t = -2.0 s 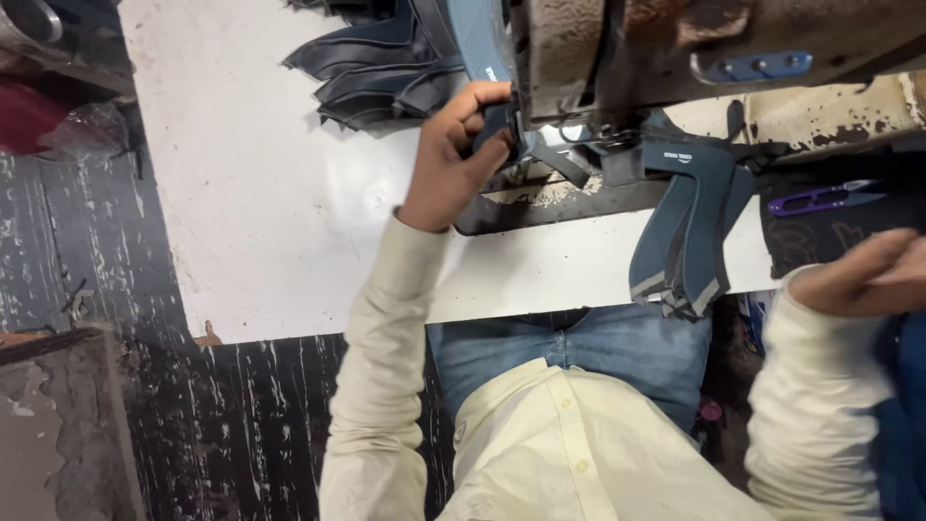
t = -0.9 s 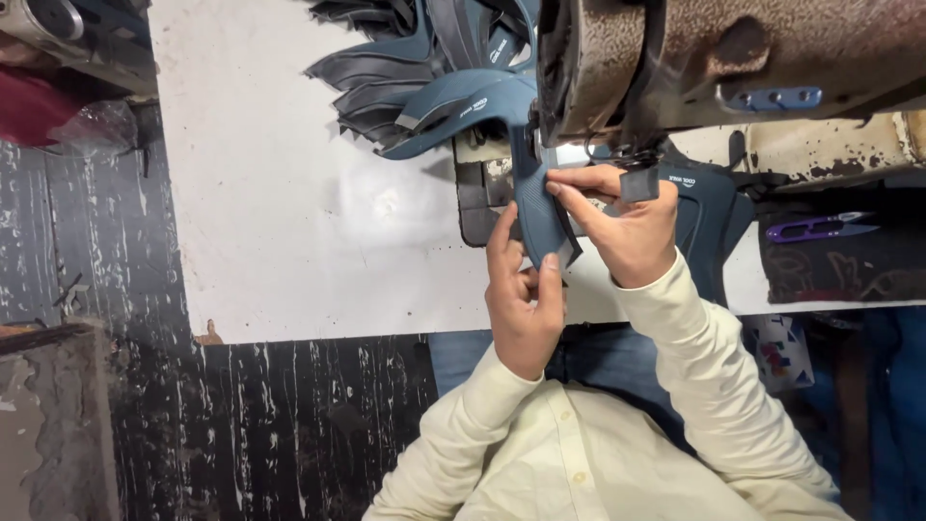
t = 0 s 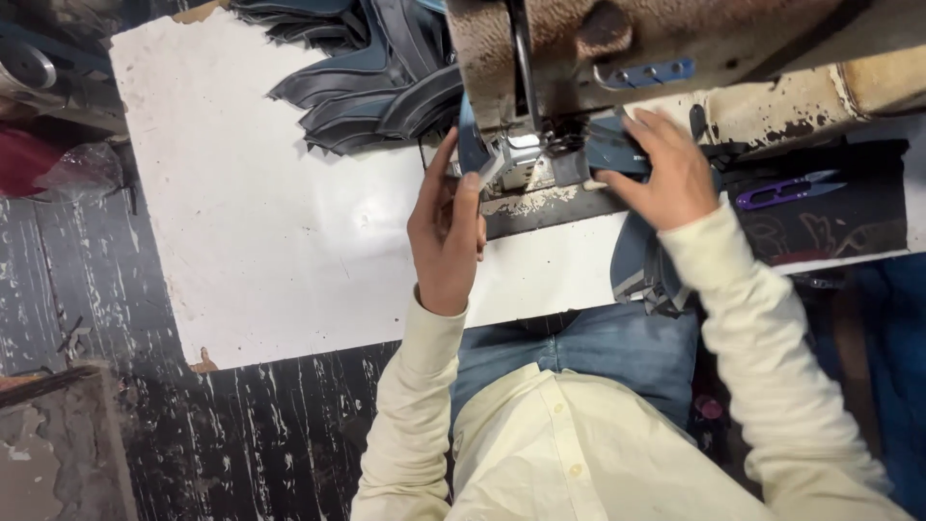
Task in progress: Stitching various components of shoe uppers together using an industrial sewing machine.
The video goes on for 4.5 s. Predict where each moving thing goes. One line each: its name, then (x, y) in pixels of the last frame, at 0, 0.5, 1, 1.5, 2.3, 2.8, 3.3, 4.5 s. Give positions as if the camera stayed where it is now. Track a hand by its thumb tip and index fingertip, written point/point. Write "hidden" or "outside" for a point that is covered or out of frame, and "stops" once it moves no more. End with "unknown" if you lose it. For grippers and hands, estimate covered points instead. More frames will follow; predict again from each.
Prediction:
blue V-shaped shoe upper: (470, 123) (414, 137) (414, 137) (414, 137) hidden hidden hidden hidden
blue V-shaped shoe upper: (634, 162) (539, 272) (514, 267) (515, 252) (502, 240) (480, 220) (471, 173) (461, 125)
left hand: (472, 184)/(460, 140) (525, 257)/(489, 204) (491, 225)/(467, 179) (487, 199)/(464, 155) (495, 215)/(459, 162) (482, 225)/(454, 171) (470, 169)/(451, 114) (467, 142)/(456, 94)
right hand: (611, 171)/(634, 117) (554, 278)/(576, 230) (511, 208)/(506, 173) (510, 186)/(503, 170) (511, 186)/(504, 171) (507, 186)/(504, 168) (508, 186)/(504, 170) (515, 187)/(511, 194)

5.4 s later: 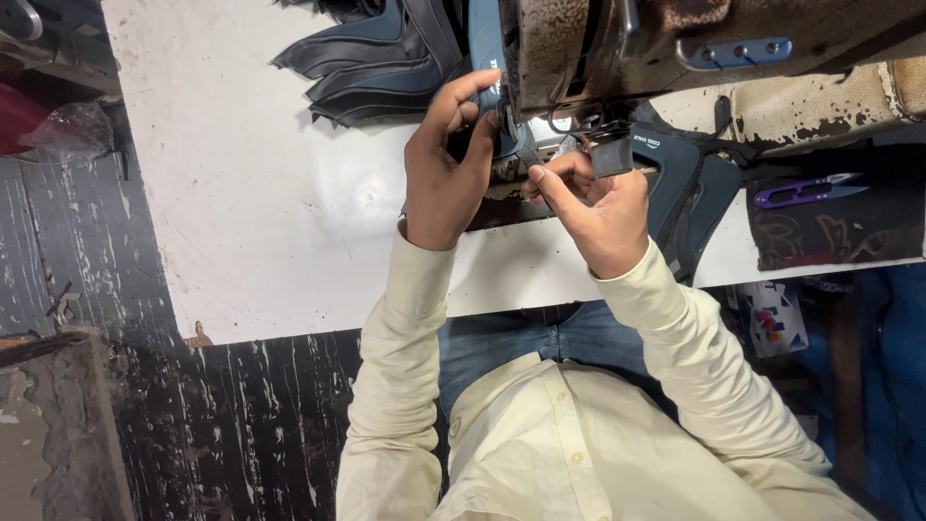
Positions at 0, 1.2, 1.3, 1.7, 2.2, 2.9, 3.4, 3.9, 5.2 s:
left hand: (491, 117)/(494, 75) (510, 150)/(507, 109) (510, 150)/(506, 110) (508, 149)/(507, 111) (510, 151)/(507, 109) (507, 148)/(504, 108) (508, 131)/(511, 95) (506, 145)/(516, 101) (533, 235)/(485, 176)
right hand: (538, 173)/(534, 182) (667, 171)/(674, 132) (689, 178)/(690, 149) (769, 206)/(758, 196) (773, 201)/(761, 190) (842, 229)/(830, 222) unknown

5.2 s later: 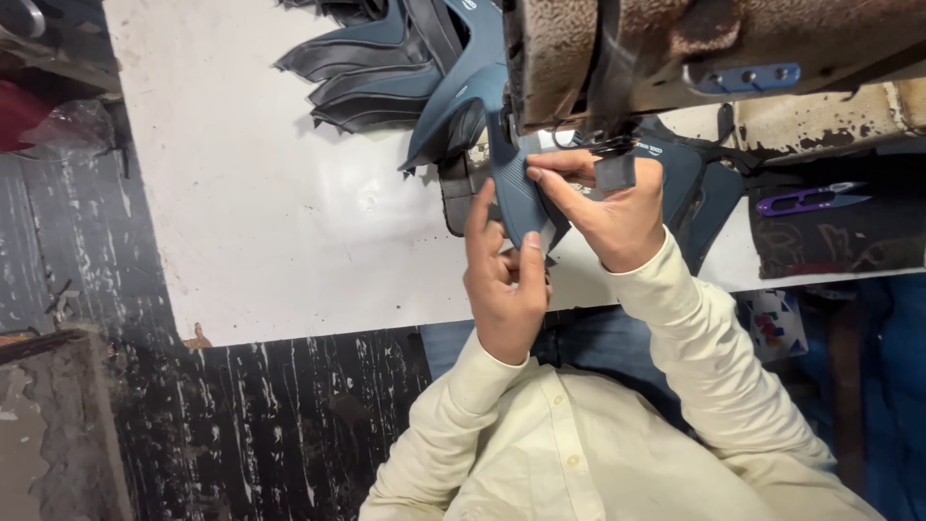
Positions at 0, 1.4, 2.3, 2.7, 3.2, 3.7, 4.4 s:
blue V-shaped shoe upper: (489, 104) (464, 109) (464, 109) (464, 109) (464, 109) hidden hidden
blue V-shaped shoe upper: (680, 177) (682, 171) (555, 269) (543, 249) (520, 221) (504, 167) (496, 119)
stack of blue shoe uppers: (718, 192) (718, 192) (718, 192) (718, 192) (718, 192) (718, 192) (688, 184)
left hand: (533, 238)/(486, 180) (523, 245)/(518, 238) (526, 223)/(501, 170) (514, 197)/(487, 144) (514, 235)/(483, 179) (496, 168)/(482, 107) (501, 141)/(496, 91)
right hand: (543, 176)/(537, 157) (666, 183)/(682, 137) (546, 201)/(541, 171) (532, 177)/(528, 158) (536, 176)/(532, 158) (534, 176)/(531, 159) (607, 222)/(631, 177)

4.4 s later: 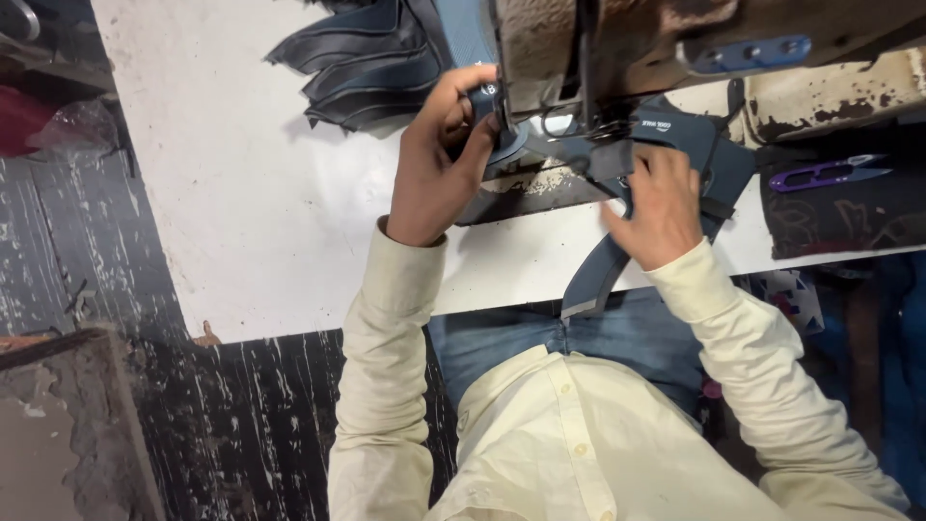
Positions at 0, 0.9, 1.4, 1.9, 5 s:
blue V-shaped shoe upper: (485, 98) (463, 90) (485, 81) (463, 98) (478, 83)
left hand: (492, 123)/(484, 69) (492, 122)/(493, 90) (502, 125)/(505, 78) (500, 126)/(500, 110) (502, 121)/(507, 77)

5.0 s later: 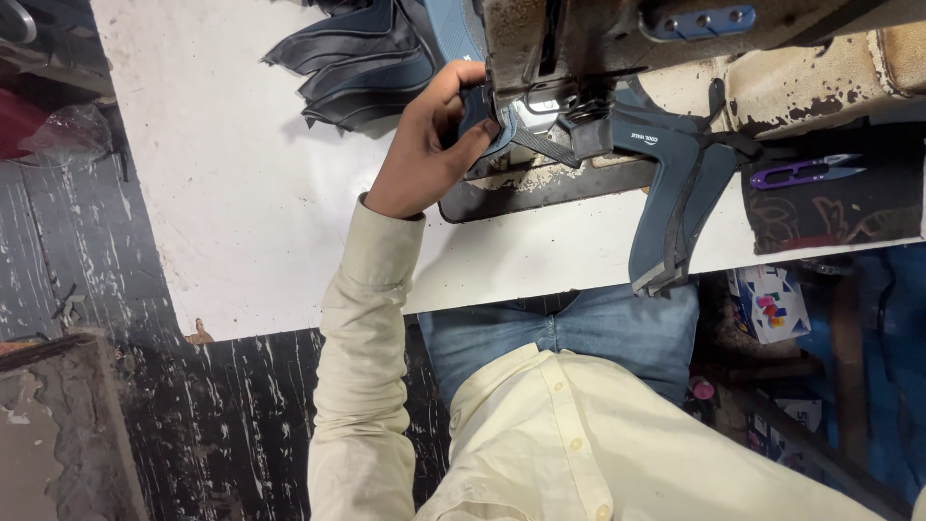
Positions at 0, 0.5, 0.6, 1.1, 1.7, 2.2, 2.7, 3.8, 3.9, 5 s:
blue V-shaped shoe upper: (472, 87) (465, 78) (463, 78) (448, 101) (456, 121) (459, 98) (471, 85) (468, 98) (463, 88) hidden
left hand: (495, 124)/(499, 82) (489, 110)/(489, 81) (486, 110)/(487, 85) (478, 122)/(479, 110) (485, 168)/(473, 132) (493, 179)/(461, 139) (491, 194)/(456, 143) (499, 30)/(498, 22) (493, 24)/(484, 6) (400, 99)/(372, 67)

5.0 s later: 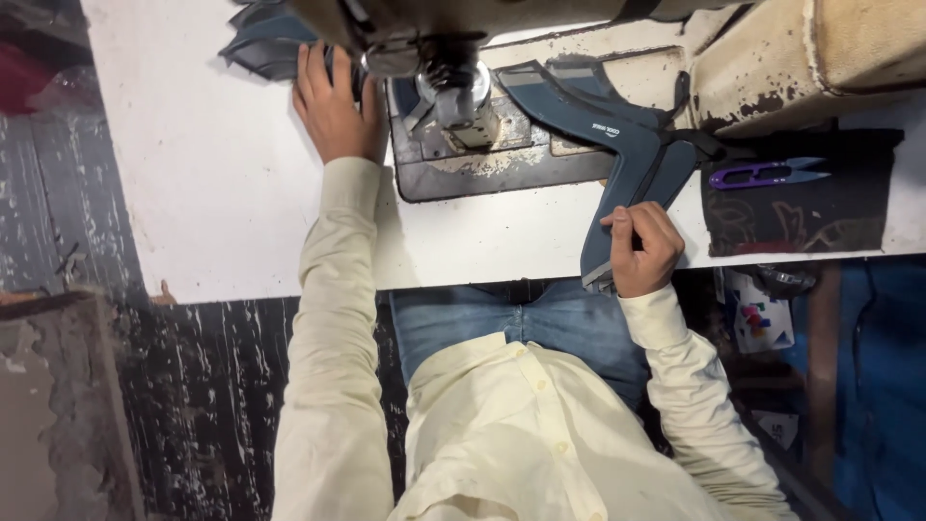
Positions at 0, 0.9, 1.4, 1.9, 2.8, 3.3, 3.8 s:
stack of blue shoe uppers: (642, 148) (642, 148) (642, 148) (642, 148) (636, 147) (664, 164) (638, 162)
right hand: (619, 205)/(612, 224) (615, 208)/(611, 226) (615, 207)/(610, 226) (615, 204)/(611, 223) (605, 144)/(624, 96) (634, 163)/(653, 120) (618, 156)/(622, 109)

